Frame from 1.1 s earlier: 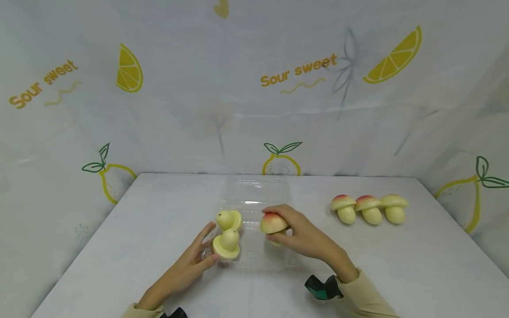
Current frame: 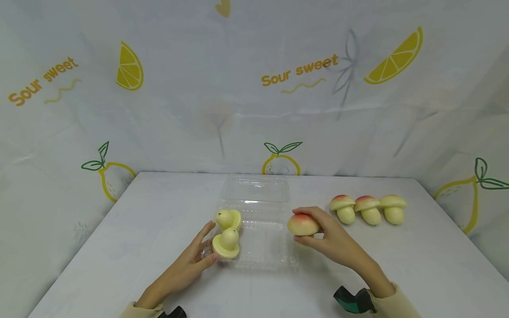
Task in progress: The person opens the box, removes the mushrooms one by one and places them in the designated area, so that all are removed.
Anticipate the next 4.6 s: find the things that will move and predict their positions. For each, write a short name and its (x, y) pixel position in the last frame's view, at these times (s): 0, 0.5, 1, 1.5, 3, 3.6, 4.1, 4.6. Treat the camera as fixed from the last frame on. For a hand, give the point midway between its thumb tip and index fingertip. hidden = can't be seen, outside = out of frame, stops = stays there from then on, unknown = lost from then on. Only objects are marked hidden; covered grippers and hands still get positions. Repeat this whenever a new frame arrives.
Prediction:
red-capped yellow toy mushroom: (303, 227) (315, 230) (328, 228) (338, 232) (356, 241) stops
right hand: (299, 226) (313, 228) (328, 225) (338, 227) (360, 235) stops

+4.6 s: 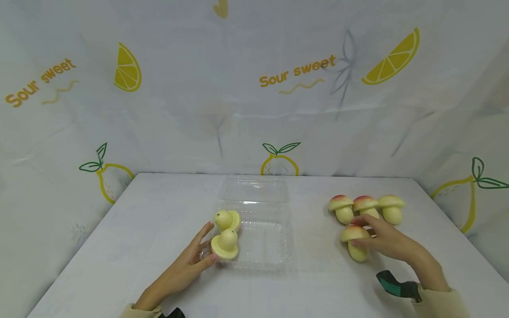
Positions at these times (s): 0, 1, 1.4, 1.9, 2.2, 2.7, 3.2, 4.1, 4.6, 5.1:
right hand: (357, 234) (358, 228) (352, 226) (335, 227) (326, 228) (307, 228) (284, 231) (251, 240) (239, 243) (237, 247)

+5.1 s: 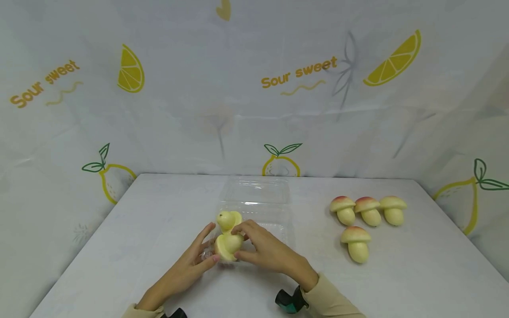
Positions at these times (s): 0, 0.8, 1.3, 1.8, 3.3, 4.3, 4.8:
red-capped yellow toy mushroom: (228, 246) (234, 247) (242, 248) (248, 249) (255, 247) (269, 230) (283, 228)
right hand: (239, 247) (246, 250) (253, 252) (261, 253) (254, 249) (268, 229) (283, 227)

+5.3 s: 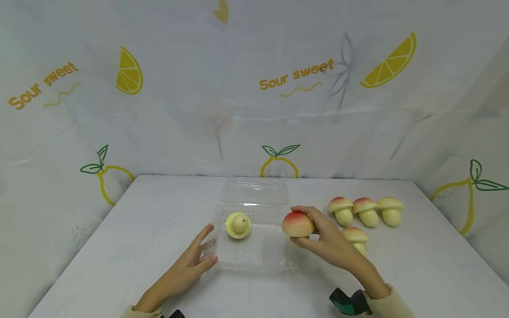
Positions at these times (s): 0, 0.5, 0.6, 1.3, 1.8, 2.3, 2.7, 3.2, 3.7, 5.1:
red-capped yellow toy mushroom: (298, 227) (317, 224) (322, 225) (350, 219) (363, 219) (382, 220) (385, 226) (386, 232) (385, 235) (381, 238)
right hand: (297, 225) (316, 223) (321, 223) (348, 215) (363, 215) (384, 215) (388, 221) (388, 225) (386, 228) (386, 231)

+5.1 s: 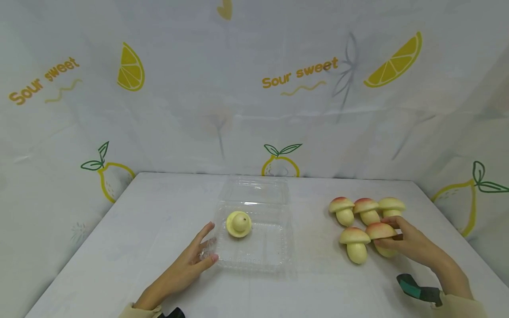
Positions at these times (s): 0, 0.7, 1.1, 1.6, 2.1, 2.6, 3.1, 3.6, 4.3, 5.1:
right hand: (387, 232) (385, 230) (388, 230) (392, 227) (389, 223) (379, 222) (365, 222) (342, 226) (303, 227) (277, 230)

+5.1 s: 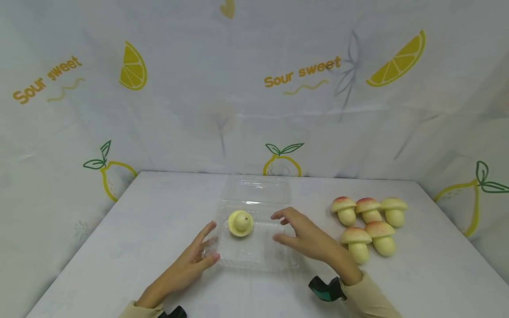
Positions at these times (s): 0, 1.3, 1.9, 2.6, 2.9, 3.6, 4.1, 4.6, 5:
red-capped yellow toy mushroom: (241, 223) (241, 223) (246, 224) (248, 225) (248, 225) (248, 232) (253, 236) stops
right hand: (279, 229) (251, 228) (256, 226) (257, 229) (257, 231) (252, 231) (258, 238) (260, 243) (257, 240)

